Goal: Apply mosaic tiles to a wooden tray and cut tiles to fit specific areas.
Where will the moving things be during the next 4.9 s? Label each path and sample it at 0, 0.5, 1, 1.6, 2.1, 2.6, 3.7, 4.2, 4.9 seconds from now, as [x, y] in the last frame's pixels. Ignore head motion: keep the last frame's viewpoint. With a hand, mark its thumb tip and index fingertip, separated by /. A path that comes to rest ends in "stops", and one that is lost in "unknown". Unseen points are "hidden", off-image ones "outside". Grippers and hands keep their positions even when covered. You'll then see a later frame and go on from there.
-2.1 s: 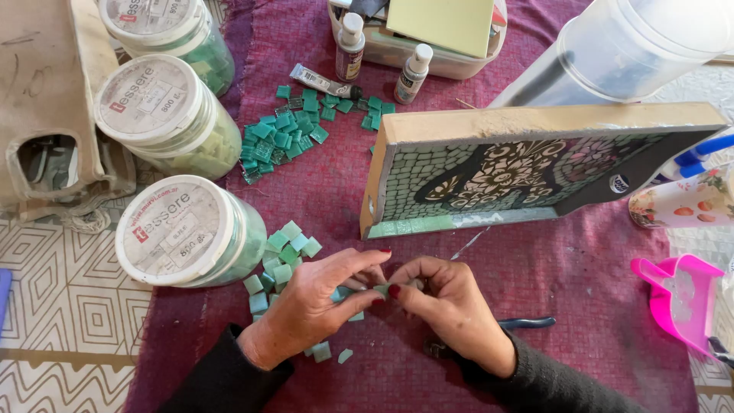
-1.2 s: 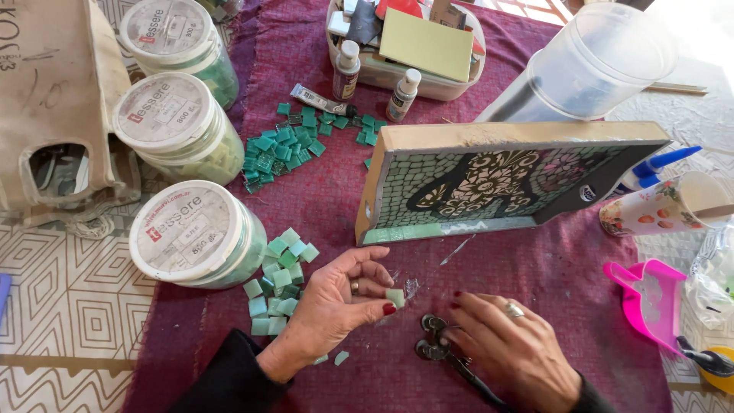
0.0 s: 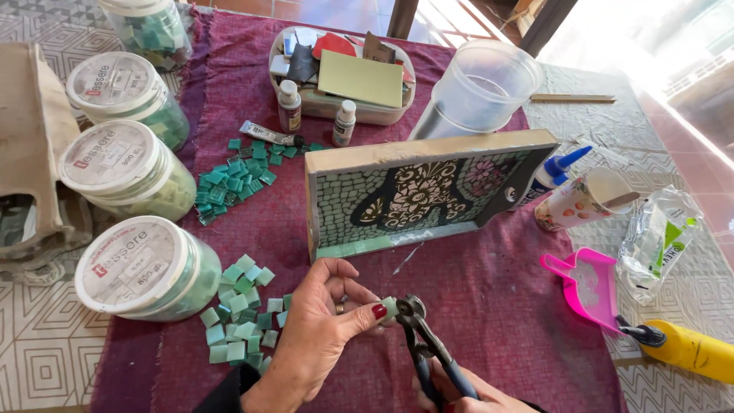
wheeled tile nippers with dark handles: [427, 342] [419, 341] [417, 343] [419, 344] [415, 346] [418, 346] [415, 347] [425, 338] [410, 352]
pale green square tile: [388, 307] [379, 311] [381, 313] [379, 318] [379, 317] [381, 318] [382, 326] [383, 325] [377, 319]
left hand: [379, 310]/[357, 276] [371, 316]/[346, 278] [372, 317]/[347, 279] [373, 322]/[344, 286] [371, 321]/[342, 290] [373, 323]/[342, 292] [377, 327]/[347, 294] [375, 327]/[344, 299] [372, 326]/[346, 292]
right hand: [450, 395]/[422, 385] [440, 406]/[423, 387] [448, 409]/[404, 392] [442, 406]/[416, 403] outside/[404, 395] [447, 412]/[397, 408] outside/[406, 401] [444, 395]/[418, 398] [432, 394]/[432, 333]

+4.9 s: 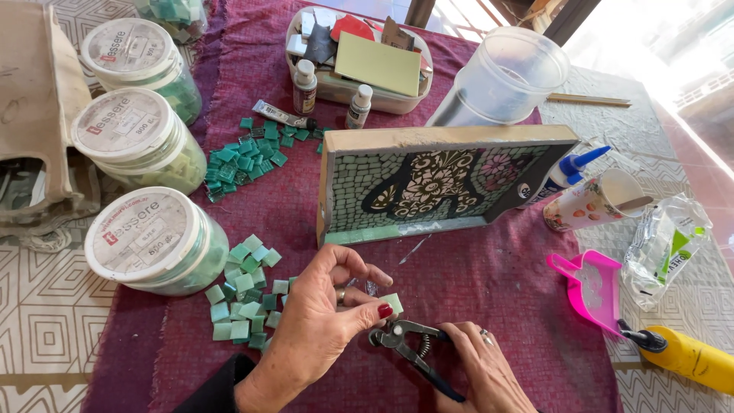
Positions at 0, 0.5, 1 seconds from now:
wheeled tile nippers with dark handles: [416, 343] [420, 341] [428, 331]
pale green square tile: [391, 305] [410, 334] [409, 329]
left hand: [385, 312]/[362, 277] [414, 374]/[406, 351] [407, 358]/[407, 363]
right hand: [436, 385]/[440, 326] [427, 381]/[429, 333] [421, 367]/[427, 364]

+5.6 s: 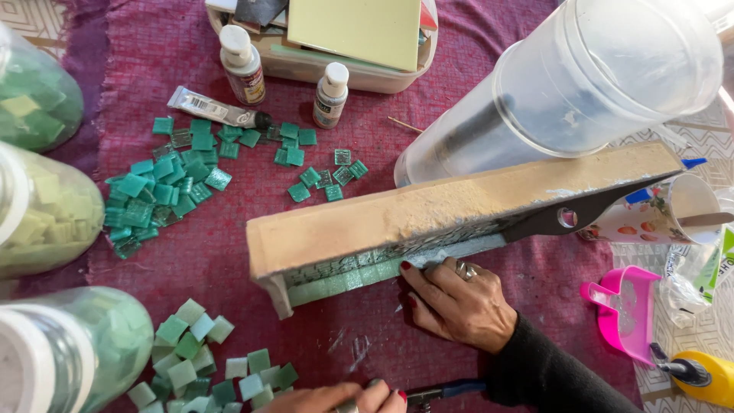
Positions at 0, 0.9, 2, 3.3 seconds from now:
left hand: outside/[360, 393] outside outside [399, 392]/[383, 333]
right hand: [413, 291]/[405, 264] outside/[424, 380] outside/[446, 350] outside/[435, 412]

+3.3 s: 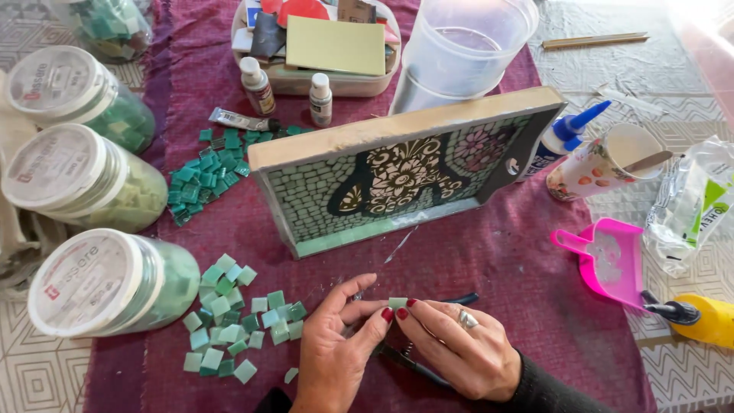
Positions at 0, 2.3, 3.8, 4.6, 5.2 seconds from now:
right hand: [409, 332]/[405, 317] [415, 226]/[400, 215] [463, 251]/[452, 224] [307, 358]/[281, 337] [296, 368]/[278, 326]

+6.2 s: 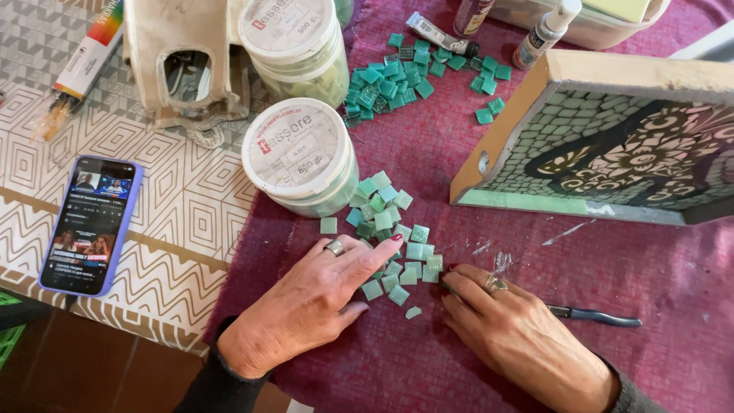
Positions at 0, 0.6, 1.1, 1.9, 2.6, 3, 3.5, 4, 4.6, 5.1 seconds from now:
wheeled tile nippers with dark handles: [559, 312] [559, 312] [559, 312] [559, 312] [559, 312] [559, 312] [530, 323] [535, 294] [516, 308] [513, 308]
pale green square tile: hidden hidden hidden [471, 269] [480, 276] [473, 275] [465, 252] [479, 259] [497, 261] [495, 264]
left hand: [360, 309]/[400, 238] [395, 279]/[430, 229] [448, 273]/[469, 231] [445, 294]/[444, 224] [473, 291]/[475, 269] [470, 291]/[465, 279] [461, 267]/[463, 227] [476, 268]/[473, 255] [494, 272]/[490, 257] [490, 275]/[490, 262]
right hand: [456, 324]/[450, 297] [457, 377]/[438, 339] [464, 376]/[453, 339] [474, 293]/[480, 263] [483, 295]/[503, 282] [535, 373]/[561, 294] [584, 400]/[603, 308] [562, 379]/[526, 328] [537, 354]/[498, 342] [544, 392]/[505, 351]

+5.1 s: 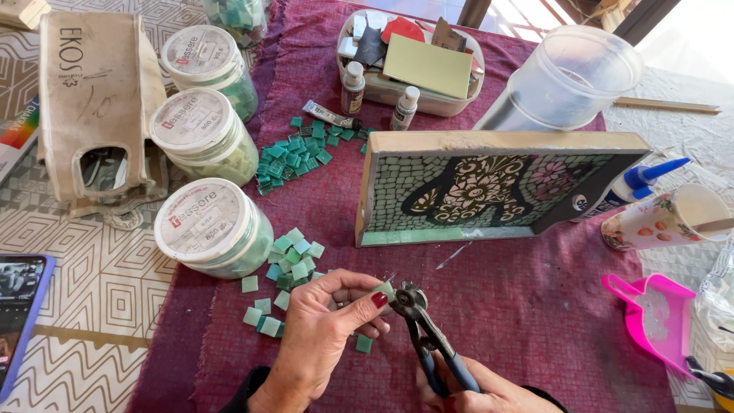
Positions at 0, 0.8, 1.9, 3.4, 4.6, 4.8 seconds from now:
wheeled tile nippers with dark handles: [425, 330] [420, 330] [415, 335] [413, 338] [417, 340] [422, 342]
pale green square tile: [385, 293] [383, 297] [382, 304] [386, 309] [374, 300] [378, 300]
left hand: [382, 303]/[382, 291] [380, 309]/[379, 296] [380, 312]/[380, 303] [381, 321]/[382, 312] [370, 313]/[367, 283] [376, 311]/[374, 299]
right hand: [457, 403]/[424, 372] [450, 400]/[426, 388] [444, 401]/[414, 390] [437, 405]/[408, 406] [436, 396]/[424, 372] [455, 402]/[419, 368]

